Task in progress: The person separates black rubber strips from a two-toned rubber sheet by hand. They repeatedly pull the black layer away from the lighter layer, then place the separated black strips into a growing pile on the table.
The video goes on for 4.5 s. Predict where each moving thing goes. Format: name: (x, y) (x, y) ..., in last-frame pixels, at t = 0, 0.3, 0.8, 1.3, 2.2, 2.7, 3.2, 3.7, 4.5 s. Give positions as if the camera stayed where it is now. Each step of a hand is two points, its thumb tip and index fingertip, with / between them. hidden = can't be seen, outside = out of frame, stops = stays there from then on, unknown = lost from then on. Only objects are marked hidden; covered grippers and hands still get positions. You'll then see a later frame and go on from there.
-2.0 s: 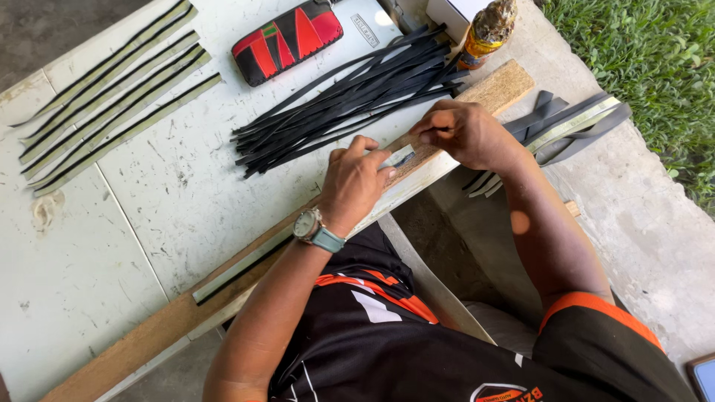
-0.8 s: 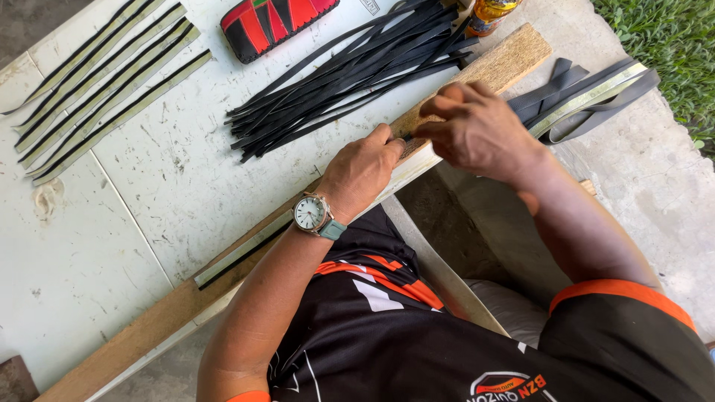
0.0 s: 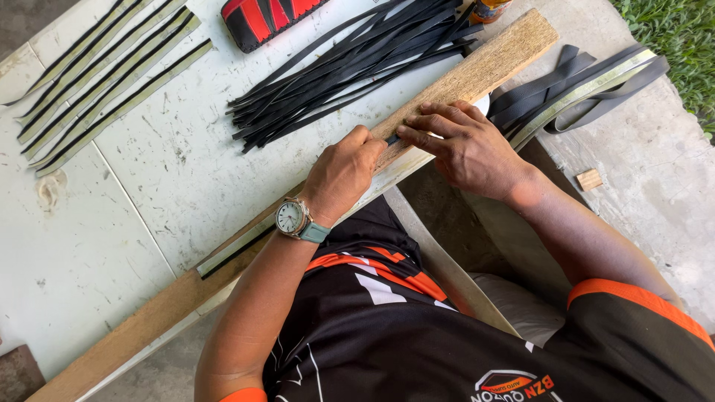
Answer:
black rubber strip with pale backing: (268, 226) (269, 225) (254, 238) (246, 242) (246, 240) (377, 147) (355, 157) (354, 158) (400, 149)
left hand: (376, 154)/(383, 143) (375, 157)/(380, 144) (363, 164)/(368, 157) (362, 166)/(365, 155) (358, 160)/(364, 150) (361, 163)/(364, 156) (340, 174)/(345, 164) (339, 173)/(343, 165) (387, 161)/(390, 150)
right hand: (434, 157)/(398, 129) (428, 159)/(395, 132) (425, 165)/(388, 136) (413, 169)/(379, 147) (404, 174)/(374, 148) (460, 136)/(408, 117) (405, 173)/(368, 142) (393, 176)/(359, 146) (462, 95)/(457, 88)

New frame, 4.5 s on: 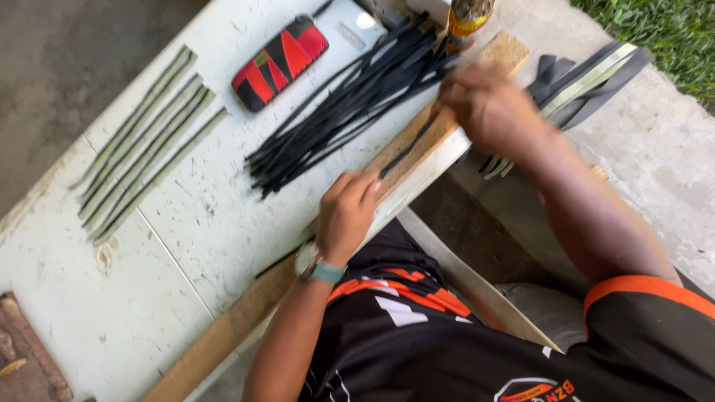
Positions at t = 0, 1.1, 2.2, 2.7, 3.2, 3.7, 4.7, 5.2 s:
black rubber strip with pale backing: (385, 171) (374, 173) (354, 195) (354, 196) (367, 184) (360, 190) (344, 202) (360, 185)
left hand: (375, 184)/(376, 173) (368, 184)/(370, 169) (342, 217)/(347, 205) (342, 214)/(347, 202) (347, 216)/(348, 202) (291, 272)/(288, 251) (330, 220)/(333, 212) (325, 224)/(333, 212)
right hand: (434, 112)/(428, 106) (405, 183)/(383, 160) (390, 199)/(362, 179) (387, 202)/(359, 182) (433, 175)/(387, 159) (490, 130)/(451, 95) (388, 209)/(346, 198) (381, 208)/(344, 199)

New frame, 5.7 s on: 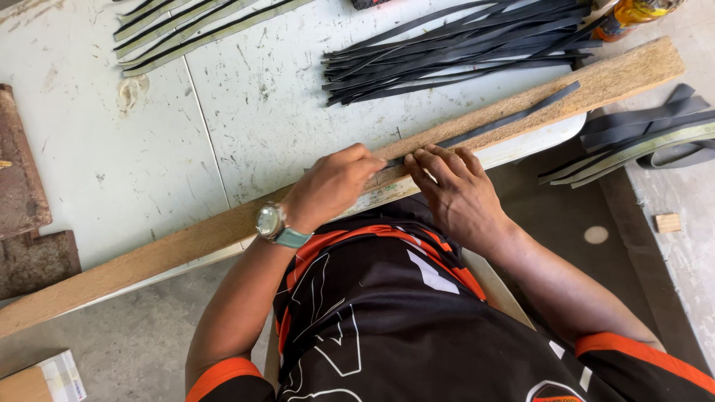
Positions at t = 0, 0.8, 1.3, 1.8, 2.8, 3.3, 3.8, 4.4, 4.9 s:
black rubber strip with pale backing: (441, 145) (446, 142) (441, 144) (444, 143) (436, 147) (447, 140) (457, 138) (454, 142) (463, 138)
left hand: (376, 171)/(386, 165) (360, 174)/(369, 167) (336, 182)/(351, 174) (345, 180)/(351, 174) (339, 189)/(342, 183) (335, 186)/(340, 182) (336, 184)/(333, 192) (328, 193)/(331, 183) (323, 191)/(330, 187)
right hand: (422, 188)/(407, 152) (416, 185)/(387, 161) (402, 194)/(379, 163) (400, 191)/(374, 163) (398, 195)/(364, 168) (392, 197)/(358, 170) (377, 205)/(354, 171) (386, 202)/(351, 173) (380, 199)/(343, 179)

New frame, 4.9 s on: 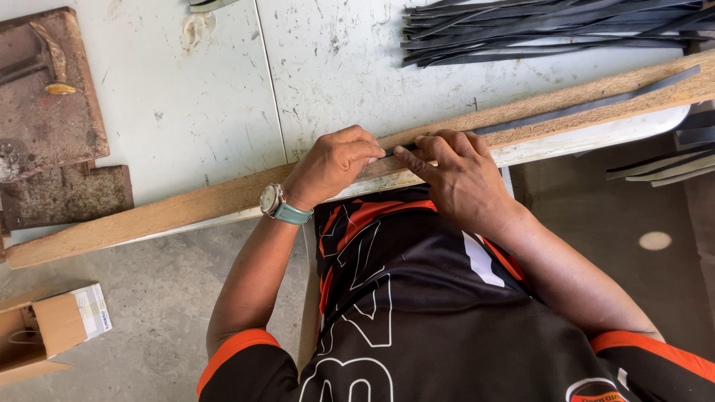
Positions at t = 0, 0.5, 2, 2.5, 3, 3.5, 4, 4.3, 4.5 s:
black rubber strip with pale backing: (536, 118) (537, 118) (540, 99) (546, 98) (561, 98) (540, 103) stops
left hand: (374, 159)/(382, 155) (373, 159)/(381, 156) (386, 189)/(378, 133) (396, 185)/(388, 131) (626, 135)/(636, 65) (507, 163)/(506, 99) (428, 171)/(416, 120) (393, 174)/(383, 129) (394, 171)/(386, 125)
right hand: (434, 174)/(399, 147) (432, 174)/(398, 149) (500, 149)/(494, 108) (663, 103)/(674, 56) (666, 109)/(679, 62) (659, 105)/(669, 60) (663, 102)/(673, 62) (657, 103)/(667, 64) (660, 101)/(666, 70)

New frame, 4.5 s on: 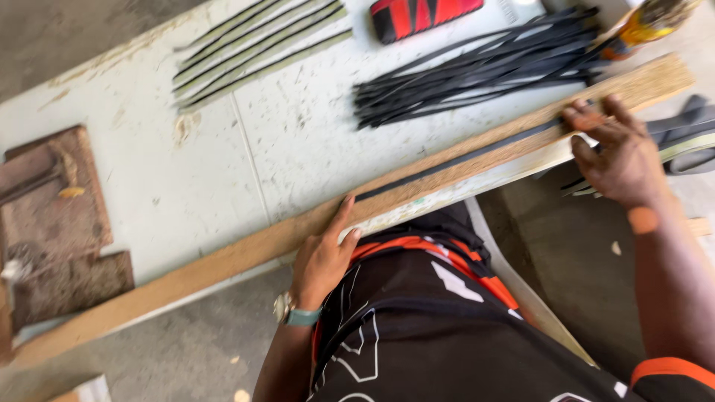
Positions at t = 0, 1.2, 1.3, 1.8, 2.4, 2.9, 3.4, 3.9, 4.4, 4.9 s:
black rubber strip with pale backing: (469, 154) (571, 129) (570, 127) (571, 131) (508, 174) (516, 167) (477, 98) (499, 56) hidden hidden
bunch of black rubber strips: (475, 74) (475, 74) (475, 74) (475, 74) (475, 74) (475, 74) (475, 74) (475, 74) (457, 86) (414, 89)
left hand: (358, 228)/(345, 189) (558, 131)/(557, 107) (560, 132)/(559, 113) (561, 129)/(563, 123) (528, 145)/(532, 138) (538, 152)/(535, 148) (488, 114)/(480, 132) (371, 125)/(369, 134) (428, 134)/(423, 76) (371, 128)/(371, 91)
right hand: (572, 138)/(569, 114) (590, 140)/(599, 127) (590, 140)/(602, 131) (592, 140)/(602, 134) (567, 173)/(568, 163) (533, 180)/(541, 175) (497, 108)/(490, 89) outside (499, 124)/(491, 30) (437, 113)/(432, 55)

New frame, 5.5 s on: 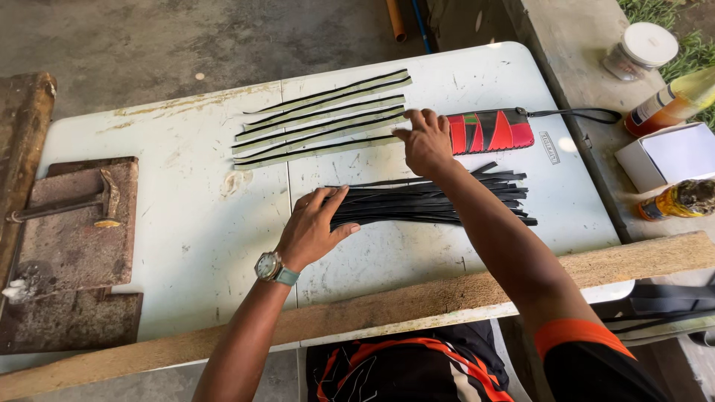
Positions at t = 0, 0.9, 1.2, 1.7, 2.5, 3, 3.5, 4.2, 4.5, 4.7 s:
bunch of black rubber strips: (419, 202) (398, 198) stops
pale green and black rubber strip: (318, 151) (388, 220) (359, 277) (398, 291) (460, 295) (445, 306) (455, 305) (440, 301) (436, 300) (447, 300)
left hand: (358, 230)/(346, 190) (390, 231)/(392, 225) (288, 266)/(287, 260) (298, 296)/(289, 293) (426, 301)/(424, 284) (510, 283)/(506, 265) (515, 282)/(521, 270) (495, 281)/(509, 274) stops
right hand: (408, 139)/(394, 135) (378, 269)/(380, 212) (446, 300)/(422, 278) (513, 273)/(506, 263) (522, 273)/(513, 263) (532, 277)/(526, 262) (534, 278)/(532, 272) (532, 284)/(525, 274) (532, 280)/(525, 269) (560, 289)/(539, 258)

